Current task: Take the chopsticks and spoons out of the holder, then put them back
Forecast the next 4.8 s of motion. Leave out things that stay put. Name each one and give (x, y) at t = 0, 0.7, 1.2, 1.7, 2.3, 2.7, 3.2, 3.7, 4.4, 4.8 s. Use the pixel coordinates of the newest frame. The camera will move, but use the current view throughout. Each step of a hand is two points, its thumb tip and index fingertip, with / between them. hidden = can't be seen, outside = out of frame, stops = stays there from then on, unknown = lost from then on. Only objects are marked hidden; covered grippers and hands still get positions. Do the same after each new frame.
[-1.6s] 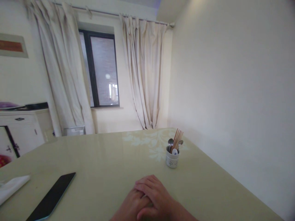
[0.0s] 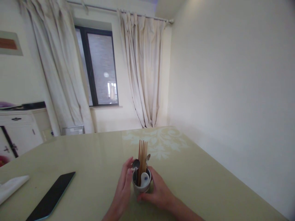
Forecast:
gray utensil holder: (142, 185) (140, 192) (141, 188) stops
bunch of wooden chopsticks: (141, 160) (138, 165) (137, 167) (138, 169) (140, 165) (141, 166) (141, 166) (139, 163) (106, 139) (118, 164)
bunch of wooden chopsticks: (144, 160) (142, 165) (141, 167) (141, 169) (144, 163) stops
metal spoon: (147, 160) hidden hidden hidden hidden hidden hidden hidden (138, 154) (138, 154)
white ceramic spoon: (145, 179) (142, 187) (143, 183) stops
left hand: (129, 168)/(132, 159) (147, 150)/(147, 153) (148, 156)/(148, 159) (146, 156)/(147, 162) (142, 156)/(144, 160) (144, 159)/(145, 161) (146, 160)/(145, 163) (144, 155)/(141, 161) (101, 127)/(103, 126) (130, 152)/(131, 155)
right hand: (137, 202)/(139, 169) (137, 214)/(137, 178) (157, 182)/(153, 158) (139, 149)/(139, 149) (142, 150)/(141, 150) (141, 149)/(143, 148) (146, 149)/(144, 150) (144, 151)/(145, 148) (144, 151)/(146, 153) (144, 151)/(146, 154)

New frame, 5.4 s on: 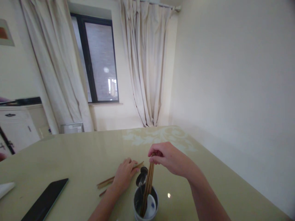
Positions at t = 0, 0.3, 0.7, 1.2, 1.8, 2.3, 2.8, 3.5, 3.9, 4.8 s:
bunch of wooden chopsticks: (119, 176) (123, 175) (129, 171) (132, 167) stops
bunch of wooden chopsticks: (149, 182) (150, 181) (147, 182) (153, 161) (138, 143) (136, 141) (131, 148) (133, 157) (134, 162) (134, 161)
metal spoon: (141, 184) (141, 184) (141, 184) (141, 184) (141, 184) (141, 184) (141, 184) (141, 184) (141, 184) (147, 184)
left hand: (134, 168)/(138, 164) (122, 180)/(126, 169) (124, 176)/(130, 172) (131, 168)/(136, 167) (120, 141)/(125, 142) (126, 144)/(125, 149) (123, 148)/(121, 153) (120, 157)/(124, 158) (124, 163)/(126, 161) (129, 160)/(130, 154)
right hand: (151, 160)/(149, 161) (152, 159)/(150, 160) (152, 155)/(152, 159) (170, 133)/(168, 136) (155, 129)/(155, 132) (155, 129)/(155, 131) (147, 140)/(148, 143) (149, 152)/(147, 155) (149, 156)/(147, 159) (145, 174)/(144, 173)

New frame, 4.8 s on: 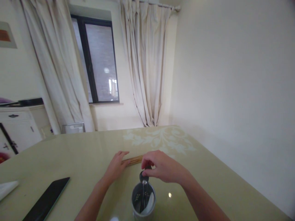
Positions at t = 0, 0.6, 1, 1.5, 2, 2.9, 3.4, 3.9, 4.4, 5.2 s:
metal spoon: (144, 182) (145, 164) (143, 147) (126, 153) (128, 157) (129, 160) stops
metal spoon: (146, 174) (146, 174) (146, 174) (146, 174) (146, 174) (146, 177) (148, 156) (144, 152) (135, 153) (129, 158)
left hand: (129, 160)/(130, 154) (140, 166)/(144, 158) (137, 151)/(138, 150) (122, 156)/(125, 155) (122, 161)/(125, 161) (122, 162)/(126, 162) (136, 147)/(140, 144) (138, 151)/(141, 157) (131, 155)/(133, 159) (126, 161)/(129, 164)
right hand: (144, 173)/(143, 172) (151, 149)/(150, 151) (152, 138)/(153, 140) (143, 152)/(142, 151) (141, 154)/(141, 156) (144, 172)/(144, 171) (157, 141)/(156, 143) (153, 143)/(152, 144) (149, 146)/(149, 146) (152, 195)/(147, 182)

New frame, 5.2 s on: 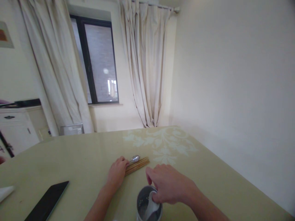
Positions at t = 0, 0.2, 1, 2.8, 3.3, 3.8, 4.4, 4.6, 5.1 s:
gray utensil holder: (149, 206) (149, 206) (149, 206) (149, 206) (149, 206) (149, 206) (139, 178) (134, 170) (134, 168)
white ceramic spoon: (152, 206) (154, 206) (147, 155) (122, 161) stops
left hand: (127, 163)/(129, 166) (126, 164)/(130, 165) (143, 154)/(146, 154) unknown
right hand: (155, 199)/(150, 185) (157, 195)/(150, 185) (153, 151)/(152, 151) (145, 164)/(144, 165) (145, 163)/(144, 165) (153, 159)/(152, 161) (155, 174)/(149, 171) (152, 176)/(149, 171) (151, 178)/(151, 180)

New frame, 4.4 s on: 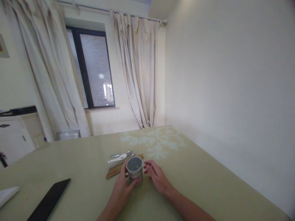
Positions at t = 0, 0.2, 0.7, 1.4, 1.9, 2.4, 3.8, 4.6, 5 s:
gray utensil holder: (135, 171) (130, 165) (130, 164) (144, 173) (145, 178) (145, 185) (147, 191) stops
bunch of wooden chopsticks: (118, 171) (118, 171) (118, 171) (118, 171) (133, 161) (135, 169) (132, 173) hidden hidden
bunch of wooden chopsticks: (118, 168) (118, 168) (118, 168) (118, 168) (133, 158) (135, 166) (131, 169) hidden hidden
metal spoon: (126, 158) (126, 158) (126, 158) (126, 158) (131, 155) (133, 163) stops
metal spoon: (123, 154) (123, 154) (123, 154) (123, 154) (123, 154) (121, 163) (124, 164) stops
white ceramic spoon: (119, 158) (119, 158) (119, 158) (119, 158) (112, 160) (111, 172) (121, 168) stops
wooden chopstick: hidden hidden hidden hidden hidden hidden hidden (167, 150) (151, 170)
left hand: (137, 176)/(130, 160) (132, 174)/(128, 162) (131, 174)/(125, 163) (127, 178)/(135, 167) (128, 158)/(126, 152) (130, 168)/(128, 161) (132, 177)/(133, 180) (128, 175)/(130, 176) (129, 177)/(130, 180)
right hand: (147, 165)/(143, 164) (145, 167)/(143, 165) (144, 170)/(145, 172) (140, 187)/(141, 165) (146, 198)/(141, 169) (151, 212)/(139, 177) (157, 183)/(144, 178) (174, 145)/(172, 146) (155, 159)/(152, 165)

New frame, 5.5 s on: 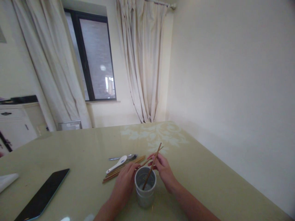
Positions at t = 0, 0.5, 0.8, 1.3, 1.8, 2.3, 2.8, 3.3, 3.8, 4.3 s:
wooden chopstick: (148, 161) (165, 155) (155, 167) (155, 168) (155, 168) (155, 168) hidden hidden hidden hidden
wooden chopstick: hidden hidden hidden (147, 155) (155, 150) (154, 165) hidden hidden hidden hidden
wooden chopstick: hidden hidden hidden hidden hidden (141, 142) (153, 151) (151, 162) (150, 164) (152, 162)
wooden chopstick: hidden hidden hidden hidden hidden hidden hidden (132, 163) (131, 144) (134, 143)
left hand: (136, 171)/(140, 168) (125, 169)/(127, 170) (126, 169)/(127, 172) (135, 165)/(138, 163) (126, 168)/(129, 168) (138, 146)/(137, 148) (131, 159)/(132, 162) (128, 168)/(129, 168) (133, 143)/(133, 144) (134, 144)/(135, 144)
right hand: (154, 154)/(151, 157) (173, 147)/(169, 148) (164, 150)/(157, 157) (165, 142)/(163, 146) (157, 131)/(158, 133) (153, 131)/(152, 132) (159, 131)/(160, 138) (152, 141)/(153, 144) (154, 139)/(153, 139) (156, 136)/(155, 137)

